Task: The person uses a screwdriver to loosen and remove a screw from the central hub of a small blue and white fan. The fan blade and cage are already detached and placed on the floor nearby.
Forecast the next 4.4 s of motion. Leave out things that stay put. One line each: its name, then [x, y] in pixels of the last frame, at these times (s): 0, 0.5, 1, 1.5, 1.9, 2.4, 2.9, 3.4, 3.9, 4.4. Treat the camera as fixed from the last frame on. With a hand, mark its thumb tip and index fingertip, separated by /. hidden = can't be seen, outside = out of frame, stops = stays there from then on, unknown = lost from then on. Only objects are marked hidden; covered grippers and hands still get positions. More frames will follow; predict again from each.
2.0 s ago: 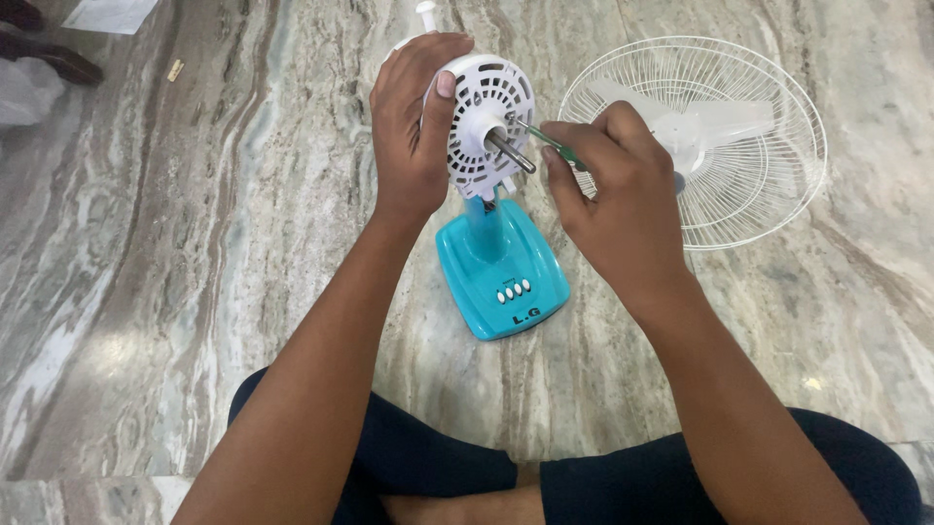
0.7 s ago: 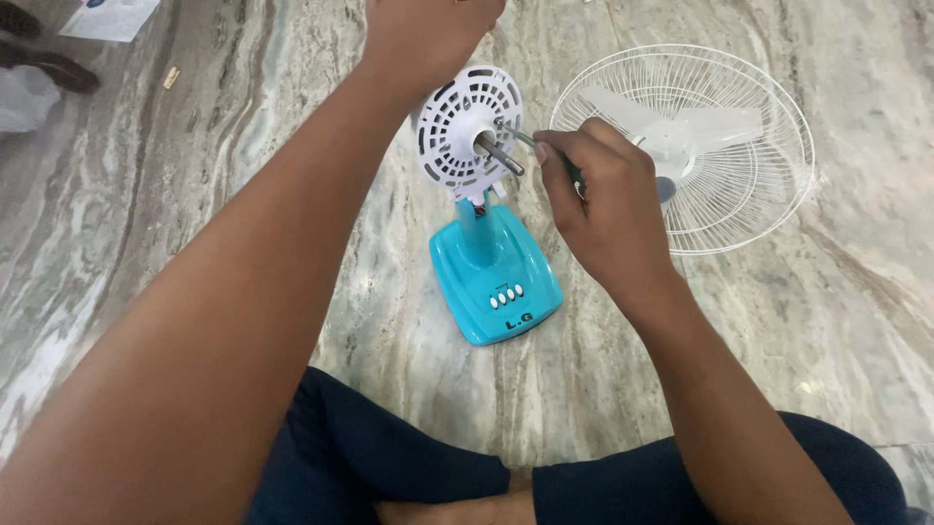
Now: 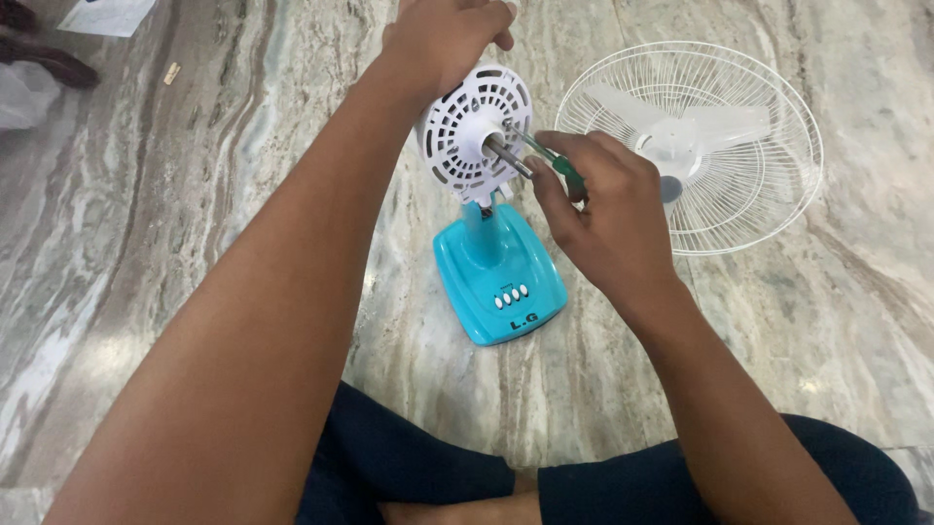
right hand: [541, 165]/[539, 142] [546, 168]/[537, 139] [548, 163]/[544, 141] [546, 161]/[546, 148] [550, 163]/[543, 140] [549, 166]/[541, 140] [546, 166]/[544, 145] [548, 165]/[546, 149] [548, 170]/[543, 146] [558, 164]/[560, 148]

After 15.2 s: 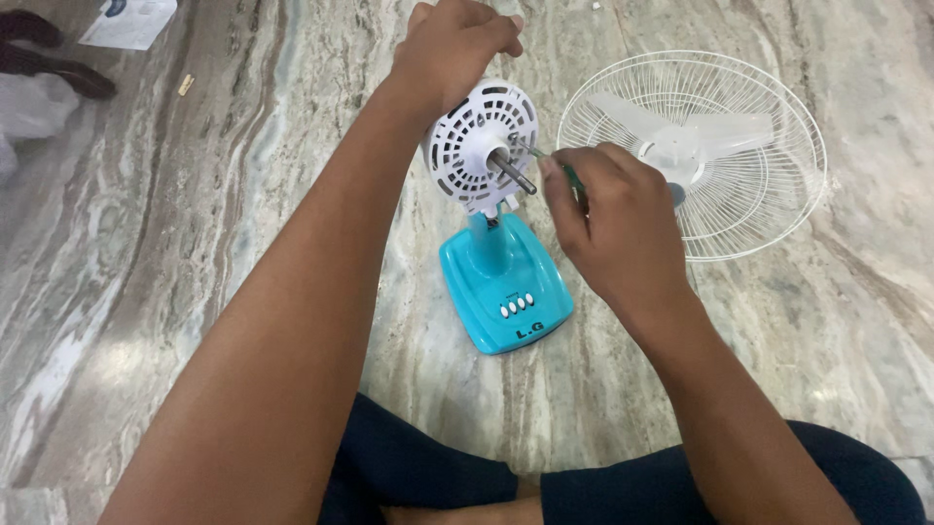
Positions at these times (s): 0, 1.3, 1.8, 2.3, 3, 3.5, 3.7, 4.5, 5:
left hand: [518, 29]/[512, 52] [500, 84]/[523, 97] stops

